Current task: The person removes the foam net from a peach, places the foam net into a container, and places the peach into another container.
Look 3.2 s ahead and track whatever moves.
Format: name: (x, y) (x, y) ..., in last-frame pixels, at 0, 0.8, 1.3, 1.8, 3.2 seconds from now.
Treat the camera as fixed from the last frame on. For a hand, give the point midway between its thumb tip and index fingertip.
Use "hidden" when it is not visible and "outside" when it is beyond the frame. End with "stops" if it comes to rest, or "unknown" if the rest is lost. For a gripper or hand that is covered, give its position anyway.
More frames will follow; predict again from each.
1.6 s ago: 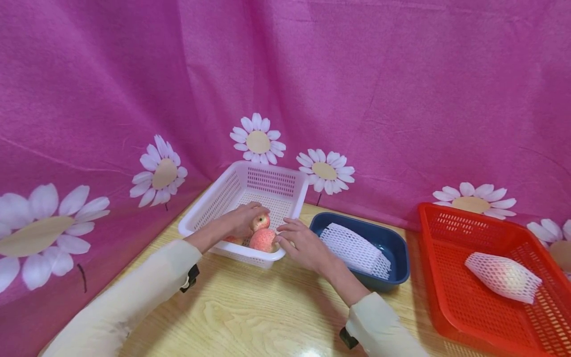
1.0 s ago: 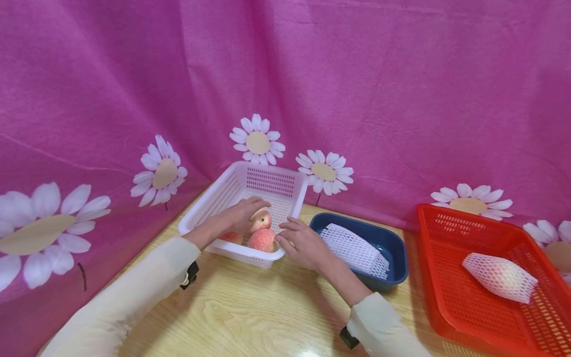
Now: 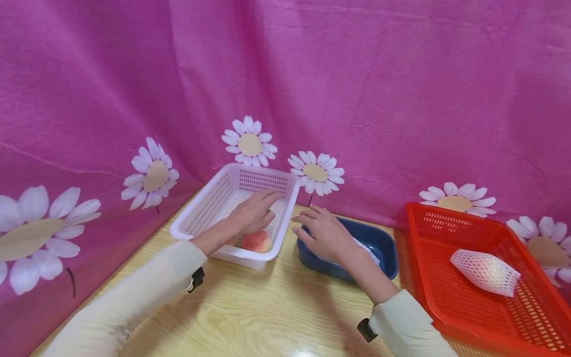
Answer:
left hand: (282, 202) (307, 207) (326, 215) (346, 227) (399, 256)
right hand: (297, 224) (326, 222) (350, 223) (373, 225) (438, 244)

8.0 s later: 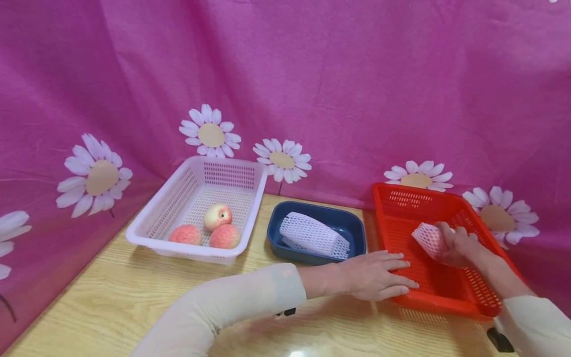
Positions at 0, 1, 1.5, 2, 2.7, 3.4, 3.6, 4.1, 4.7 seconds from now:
pink and yellow peach: (437, 242) (424, 241) (427, 243) (427, 243) (403, 234) (374, 229) (364, 230) (342, 237) (327, 251)
white foam net: (431, 240) (420, 240) (422, 242) (423, 241) (400, 233) (370, 228) (361, 230) (340, 236) (324, 250)
right hand: (434, 240) (423, 242) (424, 244) (423, 242) (401, 234) (372, 230) (363, 230) (341, 234) (327, 248)

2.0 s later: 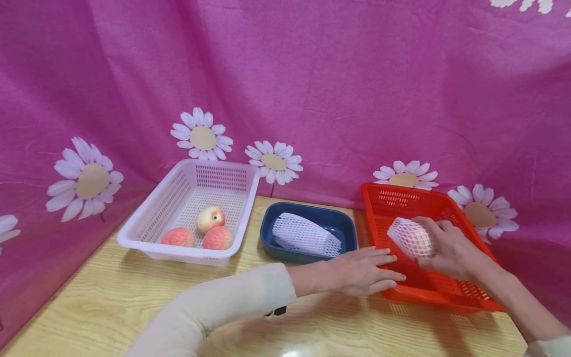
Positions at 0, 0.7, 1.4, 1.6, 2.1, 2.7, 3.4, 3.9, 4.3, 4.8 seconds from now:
pink and yellow peach: (415, 239) (392, 231) (364, 227) (355, 229) (334, 235) (319, 249) (314, 264) (313, 271) (312, 279) (308, 288)
white foam net: (410, 238) (388, 230) (361, 226) (351, 228) (331, 234) (316, 249) (311, 263) (309, 270) (308, 278) (305, 288)
white foam net: (302, 233) (302, 233) (302, 233) (302, 233) (302, 233) (302, 233) (302, 233) (290, 235) (296, 236) (302, 236)
left hand: (396, 279) (379, 251) (347, 234) (337, 231) (313, 229) (301, 239) (296, 249) (295, 254) (295, 256) (293, 251)
right hand: (411, 239) (389, 231) (362, 228) (353, 228) (332, 232) (319, 247) (314, 262) (312, 270) (310, 276) (308, 285)

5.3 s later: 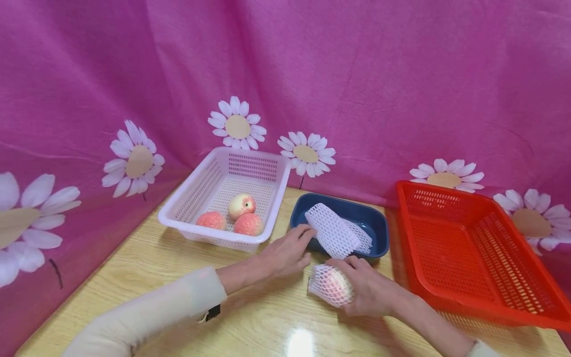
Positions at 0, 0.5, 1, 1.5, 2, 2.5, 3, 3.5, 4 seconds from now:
white foam net: (331, 285) (330, 283) (330, 282) (331, 281) (333, 281) (336, 280) (342, 282) stops
white foam net: (333, 230) (333, 230) (325, 230) (325, 228) stops
left hand: (315, 239) (313, 246) (322, 255) (325, 253) (323, 253) (324, 255) (329, 265) (329, 268) (317, 266)
right hand: (335, 282) (334, 280) (333, 276) (334, 273) (334, 273) (340, 275) (347, 279) (354, 281) (366, 286)

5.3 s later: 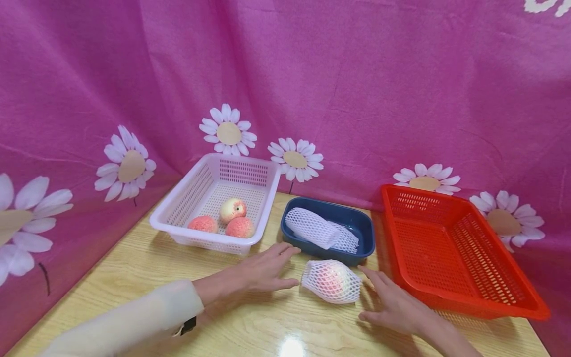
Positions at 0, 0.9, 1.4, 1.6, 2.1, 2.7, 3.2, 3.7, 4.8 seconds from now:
pink and yellow peach: (333, 281) (329, 281) (324, 275) (327, 268) (339, 248) (345, 238) (339, 235) (333, 234) (306, 217)
white foam net: (332, 281) (327, 280) (322, 274) (325, 267) (335, 247) (340, 238) (339, 237) (336, 235) (338, 217)
left hand: (302, 262) (309, 264) (312, 260) (315, 253) (315, 240) (328, 235) (333, 235) (330, 233) (310, 218)
right hand: (356, 286) (328, 275) (324, 271) (326, 265) (337, 245) (341, 234) (339, 231) (332, 231) (345, 218)

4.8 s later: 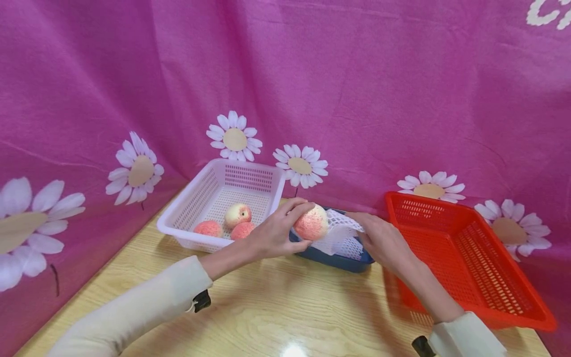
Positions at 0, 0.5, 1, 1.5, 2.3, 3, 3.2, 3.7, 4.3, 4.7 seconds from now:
pink and yellow peach: (310, 222) (289, 210) (261, 196) (248, 196) (233, 197) (225, 197) (224, 197) (223, 199) stops
white foam net: (343, 222) (341, 216) (336, 233) (338, 236) (337, 223) (338, 217) (351, 224) (354, 227) stops
left hand: (315, 223) (294, 211) (269, 197) (256, 198) (243, 198) (234, 196) (232, 197) stops
right hand: (349, 224) (353, 217) (346, 235) (342, 244) (338, 222) (333, 208) (329, 205) (296, 209) (265, 223) (258, 228)

